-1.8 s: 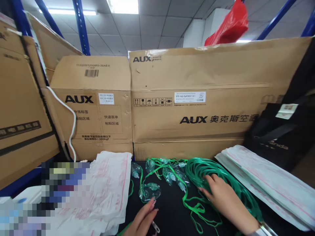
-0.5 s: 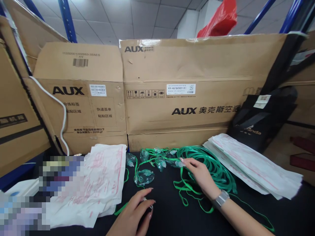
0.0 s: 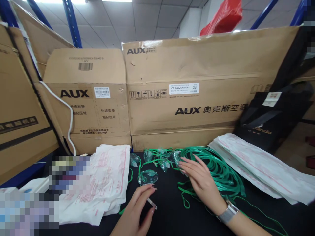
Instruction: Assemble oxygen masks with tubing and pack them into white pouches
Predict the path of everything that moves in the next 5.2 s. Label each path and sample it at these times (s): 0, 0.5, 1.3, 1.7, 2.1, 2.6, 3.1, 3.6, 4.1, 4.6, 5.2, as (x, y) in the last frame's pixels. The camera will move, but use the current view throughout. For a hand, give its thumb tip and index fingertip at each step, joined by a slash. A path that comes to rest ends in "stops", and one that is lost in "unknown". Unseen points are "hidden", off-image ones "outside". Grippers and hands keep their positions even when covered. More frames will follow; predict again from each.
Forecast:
clear green oxygen mask: (180, 161) (178, 165) (162, 206) (159, 206) (141, 191) (145, 194) (148, 205) (149, 202) stops
silver metal nose clip: (152, 203) (150, 202) (150, 202) (150, 204) (151, 206) (155, 204) (163, 190) (153, 211) (154, 210) (156, 208) (155, 211)
left hand: (147, 208)/(156, 190) (151, 204)/(150, 190) (159, 218)/(155, 190) (163, 222)/(150, 214) (151, 196)/(139, 198) (154, 203)/(145, 199) (153, 201)/(146, 198) (147, 193)/(144, 198) stops
right hand: (187, 173)/(178, 168) (192, 167)/(186, 166) (166, 199)/(167, 209) (170, 189)/(165, 192) (166, 191)/(162, 182) (161, 200)/(158, 201) (167, 185)/(170, 191) (159, 205)/(163, 209) (161, 203)/(165, 204) (162, 201)/(166, 202) (162, 205)/(162, 200)

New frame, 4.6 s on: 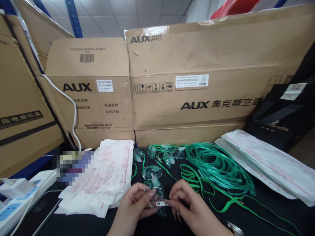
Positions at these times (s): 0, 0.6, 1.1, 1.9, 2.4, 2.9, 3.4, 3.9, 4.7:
clear green oxygen mask: (157, 197) (157, 198) (157, 197) (156, 196) (156, 197) (156, 195) (160, 205) (165, 206) (153, 197)
silver metal nose clip: (162, 204) (161, 206) (161, 205) (161, 203) (161, 203) (161, 201) (173, 226) (175, 228) (156, 216)
left hand: (155, 189)/(151, 193) (154, 189)/(151, 193) (155, 189)/(151, 192) (153, 190)/(151, 191) (154, 191)/(152, 193) (157, 195)/(150, 192) (166, 220)/(157, 203) (168, 226)/(158, 202) (160, 199)/(149, 197)
right hand: (169, 197)/(172, 198) (168, 201)/(167, 196) (168, 201)/(166, 194) (169, 200)/(167, 192) (168, 201)/(165, 193) (169, 198)/(166, 190) (169, 189)/(162, 192) (175, 197)/(175, 200) (167, 221)/(159, 208)

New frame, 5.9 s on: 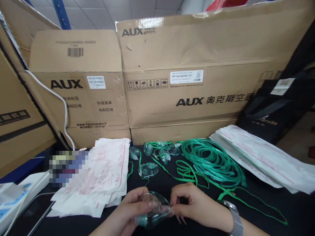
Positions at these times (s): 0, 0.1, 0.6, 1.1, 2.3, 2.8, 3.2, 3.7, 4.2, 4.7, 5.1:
clear green oxygen mask: (155, 210) (155, 207) (151, 201) (150, 203) (152, 205) (149, 205) (149, 208) (157, 217) (159, 223) stops
silver metal nose clip: (172, 206) (172, 207) (168, 203) (166, 203) (164, 199) (161, 199) (162, 200) (163, 205) (159, 214) (162, 211) (162, 220)
left hand: (157, 206)/(149, 206) (161, 221)/(148, 208) (159, 203)/(152, 198) (160, 206)/(153, 197) (166, 219)/(158, 201) (161, 213)/(158, 198) (159, 215)/(160, 201) (159, 203)/(154, 214) (162, 202)/(156, 219) (158, 197)/(154, 211) (162, 205)/(150, 220)
right hand: (166, 213)/(174, 211) (166, 214)/(174, 212) (163, 210)/(171, 211) (165, 205)/(168, 212) (160, 207)/(163, 201) (159, 207)/(163, 200) (158, 207)/(163, 198) (160, 211)/(173, 216) (159, 223)/(171, 224) (161, 220)/(167, 213) (161, 235)/(171, 221)

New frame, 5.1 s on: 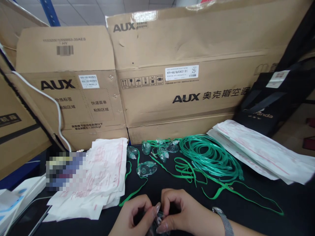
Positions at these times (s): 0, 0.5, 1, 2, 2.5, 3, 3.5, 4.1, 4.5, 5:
clear green oxygen mask: (158, 223) (156, 223) (156, 223) (158, 223) (153, 215) (156, 216) (158, 225) (158, 224) (159, 224) (155, 219)
silver metal nose clip: (159, 219) (158, 220) (158, 220) (159, 213) (158, 203) (158, 209) (160, 210) (160, 212) (162, 214) (156, 203)
left hand: (160, 204)/(148, 220) (160, 205)/(149, 221) (162, 205)/(150, 221) (159, 203)/(153, 216) (156, 194)/(150, 208) (156, 197)/(153, 210) (162, 205)/(158, 220) (158, 201)/(154, 217) (159, 201)/(153, 217) (154, 193)/(150, 208)
right hand: (159, 234)/(169, 219) outside/(171, 219) (157, 234)/(171, 218) (156, 222)/(168, 217) (159, 206)/(162, 207) (159, 206)/(168, 208) (156, 219)/(168, 215) (159, 218)/(163, 218) (160, 221)/(166, 224) (160, 207)/(160, 214)

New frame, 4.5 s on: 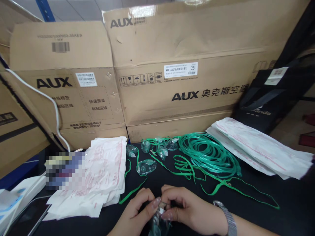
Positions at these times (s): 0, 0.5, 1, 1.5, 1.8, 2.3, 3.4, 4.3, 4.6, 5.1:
clear green oxygen mask: (158, 220) (155, 215) (154, 209) (150, 206) (151, 207) (155, 209) (157, 196) (158, 194) (163, 208) (163, 206)
silver metal nose clip: (161, 210) (155, 200) (158, 198) (154, 195) (155, 196) (158, 200) (149, 193) (155, 188) (153, 186) (151, 183)
green elastic strap: (184, 167) (184, 167) (184, 167) (184, 167) (184, 167) (184, 167) (178, 176) (164, 215) (159, 218) (180, 208)
left hand: (159, 198)/(153, 213) (154, 191)/(150, 205) (149, 186)/(149, 194) (149, 184)/(147, 194) (150, 186)/(147, 195) (160, 200)/(151, 202) (161, 204)/(154, 183) (159, 197)/(160, 197) (169, 214)/(174, 214) (161, 210)/(165, 199)
right hand: (160, 217)/(166, 220) (160, 204)/(160, 210) (163, 184)/(158, 200) (163, 191)/(155, 195) (162, 191)/(157, 197) (175, 161)/(172, 161) (179, 163)/(170, 158) (166, 205)/(165, 210) (164, 227)/(151, 193) (171, 193)/(175, 199)

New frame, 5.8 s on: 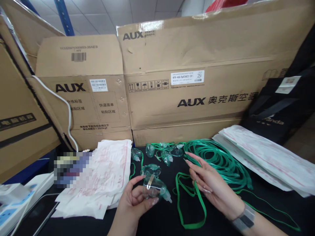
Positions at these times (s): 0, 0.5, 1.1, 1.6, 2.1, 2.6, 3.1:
clear green oxygen mask: (155, 188) (157, 196) (166, 201) (166, 202) (166, 201) (173, 213) (161, 193)
silver metal nose clip: (150, 182) (151, 191) (157, 205) (156, 206) (156, 203) (165, 213) (157, 195)
green elastic strap: (190, 200) (167, 215) (179, 220) (180, 219) (181, 219) (195, 223) (183, 217)
left hand: (157, 199)/(144, 177) (162, 209)/(153, 191) (168, 218)/(169, 206) (169, 221)/(165, 211) (165, 211)/(166, 206) (167, 213)/(170, 209) (161, 203)/(161, 190)
right hand: (186, 162)/(183, 158) (173, 183)/(163, 200) (171, 181)/(173, 194) (170, 182)/(173, 195) (170, 182)/(173, 195) (172, 181)/(166, 179) (170, 193)/(173, 204)

